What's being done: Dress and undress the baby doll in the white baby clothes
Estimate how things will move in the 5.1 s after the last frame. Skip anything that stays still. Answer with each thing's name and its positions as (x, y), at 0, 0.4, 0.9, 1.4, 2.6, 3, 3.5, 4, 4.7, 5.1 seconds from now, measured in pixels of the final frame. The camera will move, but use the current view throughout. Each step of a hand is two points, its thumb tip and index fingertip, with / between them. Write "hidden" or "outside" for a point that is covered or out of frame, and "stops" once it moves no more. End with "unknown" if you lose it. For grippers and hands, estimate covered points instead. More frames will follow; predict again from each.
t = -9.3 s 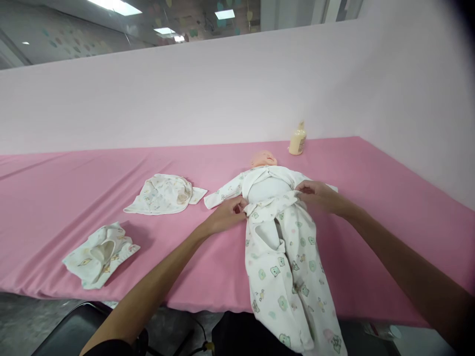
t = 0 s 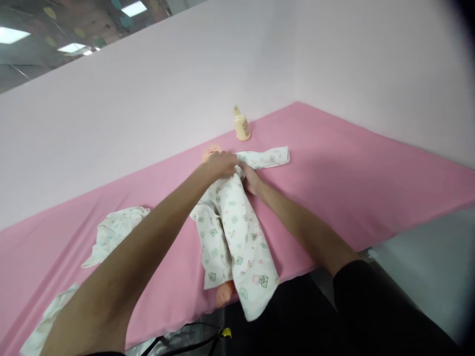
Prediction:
white long-sleeved baby shirt: (242, 159) (242, 159) (242, 159) (221, 167) (219, 169) (226, 170) (228, 170) (221, 171) (213, 174) (211, 176)
left hand: (231, 170)/(232, 171) (229, 162)/(229, 161) (231, 163)/(227, 171) (199, 179)/(198, 178) (193, 174)/(191, 178) (213, 174)/(212, 176) (215, 171)/(218, 166) (237, 155)/(231, 167) (239, 163)/(238, 172) (239, 170)/(241, 176)
right hand: (234, 161)/(233, 164) (235, 164)/(233, 166) (235, 161)/(232, 165) (241, 175)/(247, 179) (235, 160)/(237, 165) (238, 171)/(238, 164) (240, 177)/(237, 174) (240, 170)/(241, 171) (232, 178)/(230, 179) (235, 177)/(234, 176)

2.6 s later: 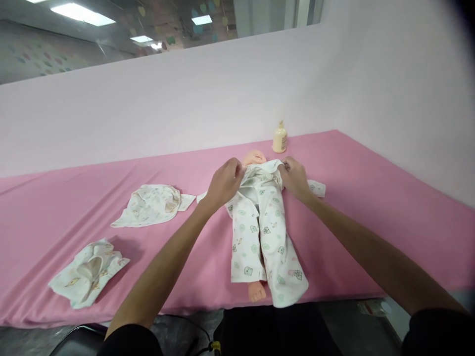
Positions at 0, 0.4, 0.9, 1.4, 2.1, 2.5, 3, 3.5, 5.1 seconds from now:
white long-sleeved baby shirt: (260, 171) (263, 174) (264, 175) (257, 174) (252, 175) (249, 176) (249, 175) (249, 176) (260, 173)
left hand: (245, 170)/(241, 173) (255, 175)/(254, 176) (258, 173)/(261, 168) (285, 163)/(274, 172) (287, 171)/(283, 179) (286, 177)/(284, 184) (284, 164)/(279, 174) (287, 167)/(283, 177) (246, 180)/(245, 178)
right hand: (281, 167)/(281, 172) (280, 178)/(281, 172) (279, 184)/(275, 181) (280, 178)/(280, 179) (272, 183)/(269, 183) (275, 182)/(273, 181) (276, 182)/(268, 181) (270, 182)/(268, 175) (271, 186)/(263, 188)

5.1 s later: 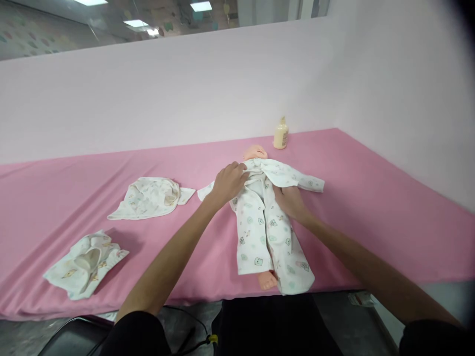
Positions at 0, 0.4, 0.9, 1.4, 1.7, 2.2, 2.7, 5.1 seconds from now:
white long-sleeved baby shirt: (261, 168) (260, 167) (260, 169) (256, 169) (254, 170) (250, 171) (250, 175) (252, 177)
left hand: (248, 174)/(247, 172) (234, 170)/(238, 170) (228, 181)/(228, 185) (222, 177)/(223, 184) (227, 181)/(224, 188) (222, 190)/(222, 198) (230, 207)/(230, 213) (230, 216)/(230, 224)
right hand: (273, 181)/(265, 182) (268, 174)/(263, 172) (238, 182)/(236, 191) (241, 184)/(239, 188) (239, 189)/(242, 193) (239, 191)/(241, 194) unknown

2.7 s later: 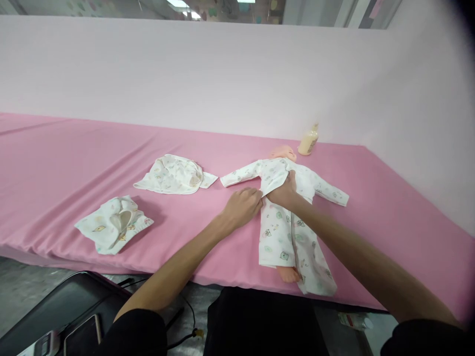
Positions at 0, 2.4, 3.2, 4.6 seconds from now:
white long-sleeved baby shirt: (284, 172) (285, 175) (293, 178) (293, 178)
left hand: (257, 199)/(255, 205) (255, 208)/(252, 216) (271, 263)/(278, 257) (286, 284)/(288, 269)

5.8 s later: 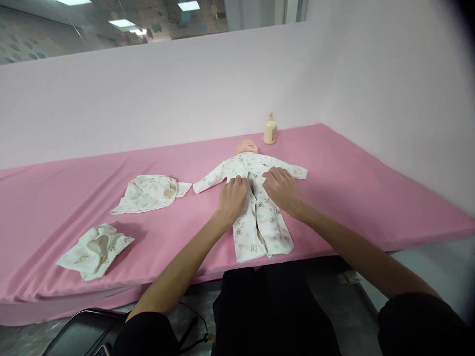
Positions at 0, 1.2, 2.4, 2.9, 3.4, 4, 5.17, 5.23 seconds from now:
left hand: (236, 191)/(244, 191) (243, 170)/(245, 172) (240, 158)/(240, 161) (241, 158)/(241, 161) (243, 158)/(241, 159) (242, 158)/(247, 157) (240, 157)/(242, 159) (239, 157)/(242, 159)
right hand: (270, 179)/(262, 182) (250, 179)/(245, 168) (244, 157)/(243, 153) (246, 159)/(246, 156) (246, 160)/(248, 158) (247, 153)/(248, 155) (246, 162)/(247, 162) (246, 163)/(247, 162)

